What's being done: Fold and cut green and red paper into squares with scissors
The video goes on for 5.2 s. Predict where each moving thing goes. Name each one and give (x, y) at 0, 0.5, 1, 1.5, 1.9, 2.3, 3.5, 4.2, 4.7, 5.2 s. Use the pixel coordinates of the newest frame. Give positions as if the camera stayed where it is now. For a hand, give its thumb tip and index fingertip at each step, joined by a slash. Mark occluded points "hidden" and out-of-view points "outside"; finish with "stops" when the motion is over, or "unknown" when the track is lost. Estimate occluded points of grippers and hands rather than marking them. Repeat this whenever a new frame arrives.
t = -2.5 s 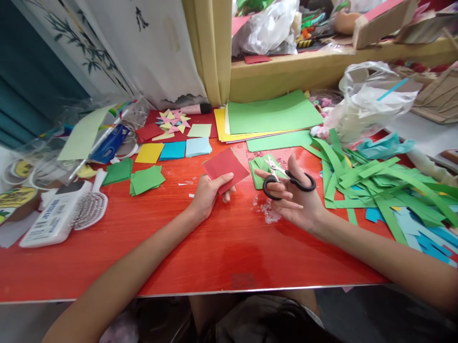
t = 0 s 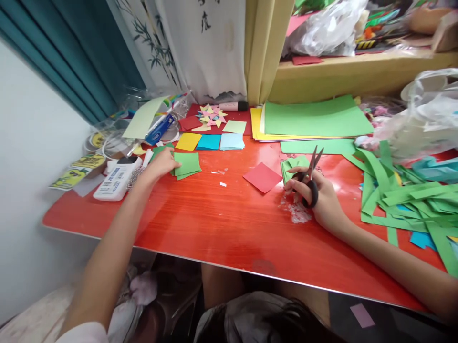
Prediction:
black-handled scissors: (308, 179) (319, 168) (306, 169) (303, 169) (308, 173) (308, 173) (308, 173) (308, 173) (310, 168) (312, 176)
stack of green paper squares: (188, 167) (187, 168) (186, 166) (187, 166) (202, 161) (200, 151) (200, 154) (186, 157) stops
left hand: (184, 165)/(175, 151) (189, 172)/(186, 156) (188, 171)/(183, 155) (185, 163)/(188, 152) (193, 158)/(208, 140) (197, 162)/(192, 145) (200, 163)/(191, 149) (186, 164)/(177, 145) (239, 179)/(239, 157) (238, 172)/(249, 168)
right hand: (291, 180)/(291, 174) (303, 178)/(316, 155) (307, 177)/(308, 161) (302, 172)/(299, 160) (205, 165)/(204, 155) (208, 154)/(207, 145) (210, 156)/(209, 143) (205, 156)/(207, 141) (310, 180)/(317, 147) (314, 189)/(313, 165)

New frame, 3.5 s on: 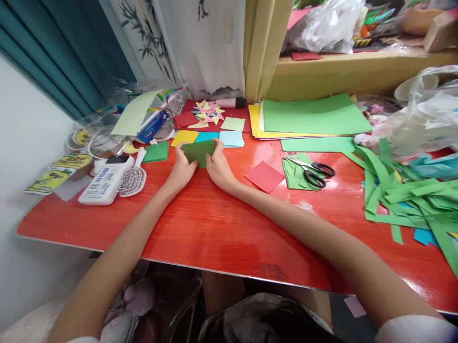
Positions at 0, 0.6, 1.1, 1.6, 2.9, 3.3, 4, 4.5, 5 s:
black-handled scissors: (311, 171) (311, 171) (313, 167) (316, 175) (277, 218) stops
stack of green paper squares: (198, 152) (182, 155) stops
bunch of green paper offcuts: (298, 173) (298, 173) (298, 173) (298, 173) (304, 168) (302, 169) (295, 170) (314, 169) (297, 178)
left hand: (199, 162)/(188, 147) (183, 163)/(172, 143) (241, 179)/(241, 155) (241, 171)/(250, 167) unknown
right hand: (209, 154)/(208, 140) (204, 155)/(206, 138) (314, 178)/(320, 145) (320, 188)/(318, 163) (312, 180)/(309, 166) (313, 180)/(310, 166) (338, 168)/(340, 149) (334, 193)/(317, 184) (314, 223)/(304, 221)

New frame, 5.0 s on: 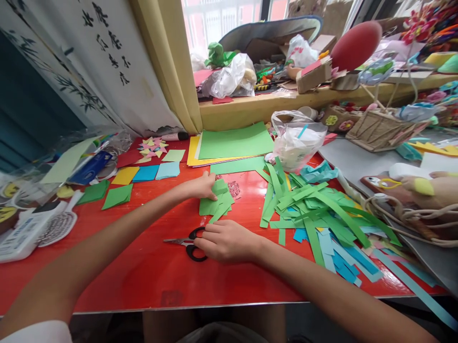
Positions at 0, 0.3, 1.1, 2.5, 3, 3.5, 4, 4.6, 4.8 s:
bunch of green paper offcuts: (218, 200) (218, 199) (219, 198) (308, 192) stops
left hand: (219, 199)/(216, 183) (219, 200)/(215, 185) (218, 200)/(217, 186) (252, 248)/(266, 237) (150, 270)/(163, 258) (111, 196)/(116, 191) (96, 200)/(90, 195) (121, 203)/(124, 191) (110, 197)/(115, 189)

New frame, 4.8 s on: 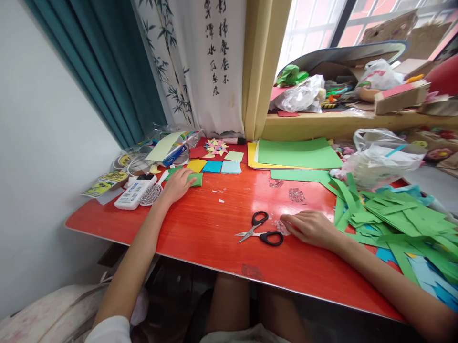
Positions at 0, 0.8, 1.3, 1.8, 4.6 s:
stack of large green and yellow sheets: (296, 154) (296, 154) (296, 154) (296, 154) (305, 144)
left hand: (195, 178)/(195, 172) (177, 176)/(183, 172) (200, 183)/(206, 182) (219, 183)/(226, 180) (264, 148)/(264, 152)
right hand: (286, 222)/(286, 225) (282, 221)/(281, 222) (281, 211)/(279, 213) (282, 207)/(279, 209) (285, 143)/(280, 142)

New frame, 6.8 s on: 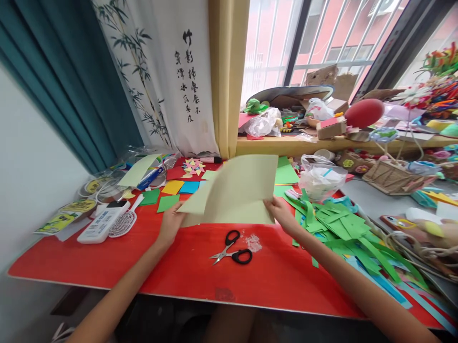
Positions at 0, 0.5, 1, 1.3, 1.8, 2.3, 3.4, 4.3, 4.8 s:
large pale green paper sheet: (235, 193) (164, 170) (159, 173) (157, 175) (154, 176) (151, 175) (155, 178) (220, 175) (234, 177)
stack of large green and yellow sheets: (285, 171) (285, 171) (285, 171) (258, 167) (245, 167) hidden (245, 169) (256, 158) (260, 159)
left hand: (193, 210)/(193, 205) (156, 189)/(147, 185) unknown
right hand: (261, 200)/(255, 199) (250, 181)/(248, 171) (245, 180)/(245, 178) (250, 176)/(246, 175) (238, 181)/(233, 181) unknown

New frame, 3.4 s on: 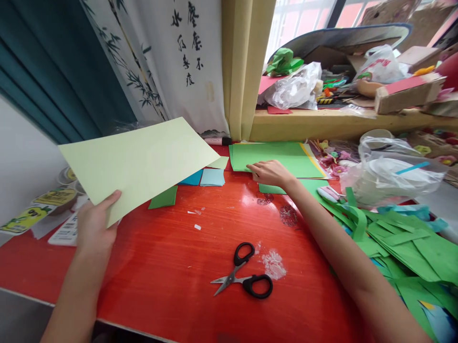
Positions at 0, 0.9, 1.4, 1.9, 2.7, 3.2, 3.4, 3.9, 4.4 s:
large pale green paper sheet: (139, 166) (229, 164) (247, 166) (241, 141) (227, 84) (288, 76) hidden hidden hidden
stack of large green and yellow sheets: (276, 160) (286, 146) (284, 156) (278, 157) (241, 137) (286, 126) (279, 136) (276, 131) (278, 131)
left hand: (125, 192)/(109, 181) (199, 170)/(198, 167) (245, 155)/(245, 156) (253, 158)/(249, 153) (208, 154)/(203, 144) (248, 145)/(241, 133) (245, 138)/(238, 127) (238, 142)/(237, 131) (241, 151)/(241, 145)
right hand: (256, 173)/(249, 168) (282, 142)/(277, 136) (262, 158)/(253, 152) (252, 177)/(250, 163) (295, 136)/(290, 135) (333, 122)/(333, 116) (317, 138)/(321, 127) (316, 142)/(314, 134) (311, 146)/(310, 140)

